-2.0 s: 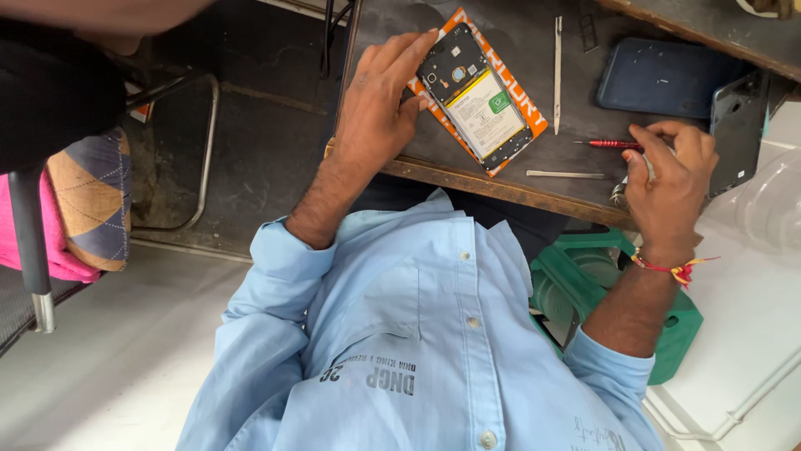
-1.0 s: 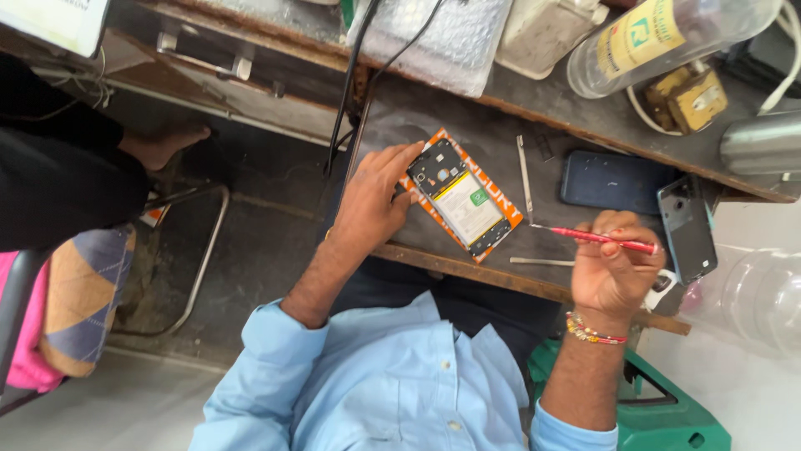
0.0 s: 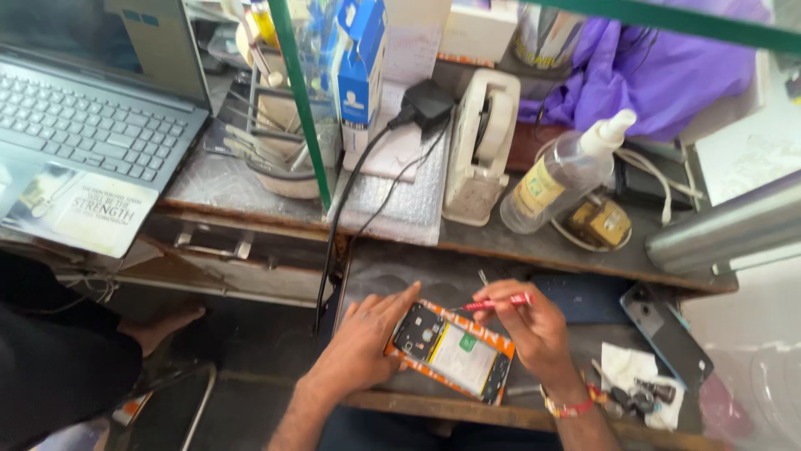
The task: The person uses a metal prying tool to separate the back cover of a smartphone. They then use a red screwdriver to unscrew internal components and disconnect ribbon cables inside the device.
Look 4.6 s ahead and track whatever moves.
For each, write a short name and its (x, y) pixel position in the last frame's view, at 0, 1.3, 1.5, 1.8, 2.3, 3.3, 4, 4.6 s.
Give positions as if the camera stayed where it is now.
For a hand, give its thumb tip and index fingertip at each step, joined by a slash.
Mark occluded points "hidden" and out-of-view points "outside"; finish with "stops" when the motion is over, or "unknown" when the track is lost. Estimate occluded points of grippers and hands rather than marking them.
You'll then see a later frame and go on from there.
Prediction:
red screwdriver: (491, 304) (437, 287) (438, 288) (438, 288) (437, 288) (407, 294) (410, 297) (413, 298)
opened smartphone with exposed battery: (452, 352) (437, 339) stops
left hand: (400, 361)/(416, 278) (404, 357)/(395, 274) stops
right hand: (500, 299)/(493, 293) (436, 289)/(446, 271) (437, 289)/(447, 272) (436, 289)/(447, 271) (434, 289)/(443, 274) (413, 302)/(409, 288) (411, 302)/(422, 284) (416, 302)/(426, 288)

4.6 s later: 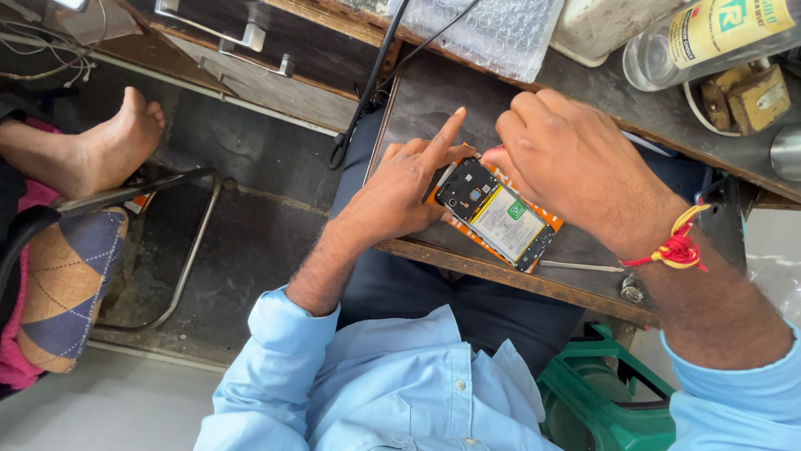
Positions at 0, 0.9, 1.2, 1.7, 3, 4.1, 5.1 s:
red screwdriver: (489, 159) (562, 196) (578, 248) (691, 330) (478, 193) (452, 189) (452, 187)
opened smartphone with exposed battery: (494, 213) (501, 216) (517, 219) (517, 219) (480, 210) (478, 218) (480, 218)
left hand: (444, 220)/(460, 109) (470, 218)/(479, 135) (530, 232)/(537, 220) (640, 180)/(666, 171) (444, 213)/(475, 115) (437, 203)/(468, 111) (439, 201)/(466, 108)
right hand: (492, 165)/(514, 148) (562, 196)/(573, 192) (587, 255)/(596, 250) (699, 340)/(707, 341) (484, 196)/(495, 180) (457, 193)/(456, 179) (456, 205)/(464, 180)

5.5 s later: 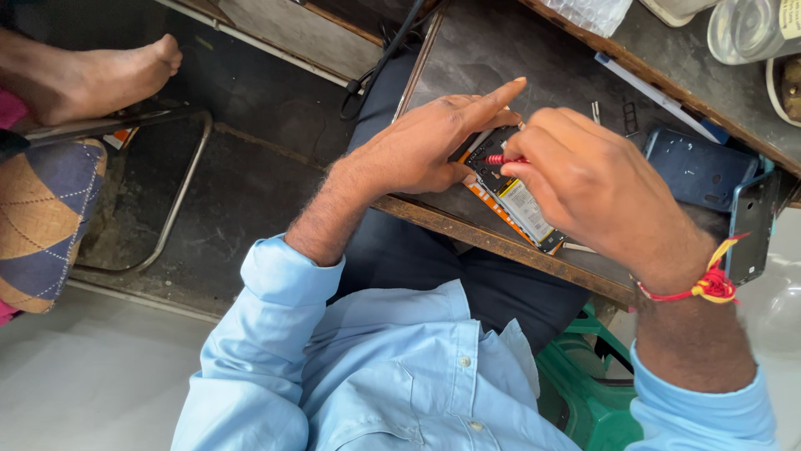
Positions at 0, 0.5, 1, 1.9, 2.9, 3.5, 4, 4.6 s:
red screwdriver: (504, 160) (537, 197) (524, 192) (602, 241) (628, 257) (541, 203) (534, 196) hidden
opened smartphone with exposed battery: (519, 192) (526, 184) (526, 183) (554, 208) (549, 198) (534, 186) (529, 180) (514, 155)
left hand: (471, 172)/(521, 71) (470, 178)/(523, 70) (470, 175)/(523, 72) (558, 211)/(590, 191) (481, 190)/(520, 149) (467, 183)/(510, 141) (469, 177)/(507, 137) (464, 173)/(507, 133)
right hand: (509, 174)/(520, 156) (536, 200)/(548, 191) (522, 194)/(530, 187) (609, 250)/(619, 241) (633, 260)/(679, 249) (544, 209)/(573, 191) (535, 201)/(564, 184) (510, 202)/(510, 185)

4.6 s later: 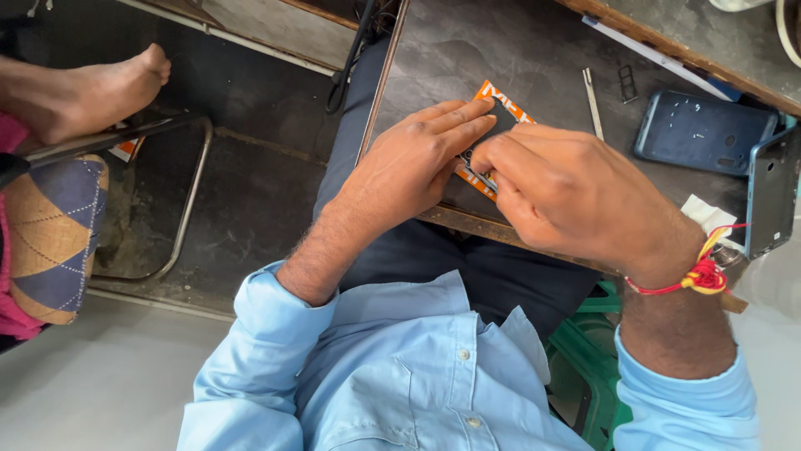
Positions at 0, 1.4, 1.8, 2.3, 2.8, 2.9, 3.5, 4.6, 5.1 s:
red screwdriver: hidden hidden hidden (512, 171) (581, 203) (595, 212) (689, 253) (721, 269) (552, 201)
opened smartphone with exposed battery: (501, 135) (496, 142) (496, 141) (517, 162) (529, 173) stops
left hand: (450, 159)/(490, 113) (457, 157)/(492, 112) (455, 159)/(491, 114) (464, 160)/(490, 118) (470, 163)/(500, 125) (493, 192)/(517, 148) (641, 172)/(649, 165) (559, 118)/(561, 95) (478, 155)/(480, 125)
right hand: (493, 185)/(491, 168) (512, 178)/(505, 163) (505, 186)/(493, 165) (525, 182)/(525, 168) (578, 203)/(589, 203) (594, 214)/(605, 212) (693, 255)/(703, 254) (728, 273)/(755, 277) (557, 207)/(579, 195)

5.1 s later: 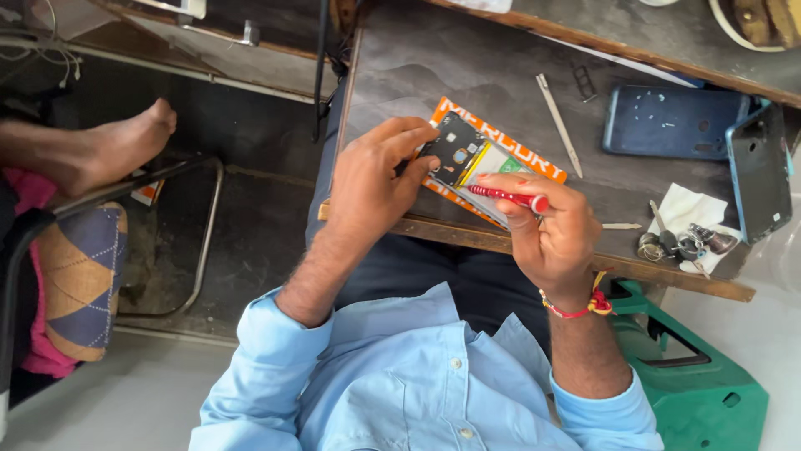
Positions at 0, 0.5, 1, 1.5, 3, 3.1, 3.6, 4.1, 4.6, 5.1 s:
red screwdriver: (503, 195) (487, 185) (461, 188) (445, 176) (489, 186) (505, 185) (511, 206) (511, 206) (521, 205) (623, 235)
opened smartphone with exposed battery: (483, 169) (474, 161) (472, 161) (468, 156) (483, 169) (484, 170) (488, 173) (488, 173) (487, 174) (506, 179)
left hand: (435, 161)/(432, 133) (431, 158)/(428, 132) (430, 157)/(428, 134) (433, 161)/(428, 130) (443, 166)/(433, 139) (443, 167)/(433, 139) (444, 167)/(434, 142) (443, 167)/(434, 142) (443, 163)/(438, 138) (572, 183)/(578, 174)
right hand: (508, 200)/(528, 186) (485, 187)/(507, 173) (465, 189)/(469, 185) (453, 192)/(448, 165) (486, 196)/(498, 183) (502, 195)/(512, 185) (514, 210)/(516, 203) (513, 209)/(515, 201) (529, 209)/(528, 201) (632, 243)/(632, 233)

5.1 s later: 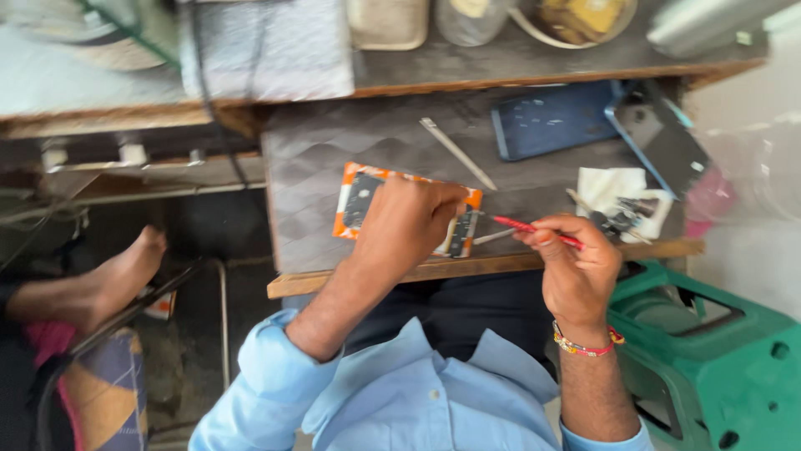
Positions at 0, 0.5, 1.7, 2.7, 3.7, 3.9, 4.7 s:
red screwdriver: (532, 229) (622, 256) (393, 178) (360, 178) hidden hidden (462, 231)
opened smartphone with exposed battery: (408, 215) (408, 215) (385, 218) (383, 220) (397, 222) stops
left hand: (460, 202)/(464, 193) (446, 152)/(431, 142) (363, 240)/(342, 181) (363, 240)/(340, 180) (372, 241)/(348, 182) (372, 243)/(349, 185) (408, 251)/(404, 213)
right hand: (541, 234)/(540, 225) (634, 265)/(641, 262) (394, 174)/(400, 160) (362, 193)/(369, 170) (368, 198)/(363, 179) (370, 198)/(379, 178) (474, 235)/(470, 229)

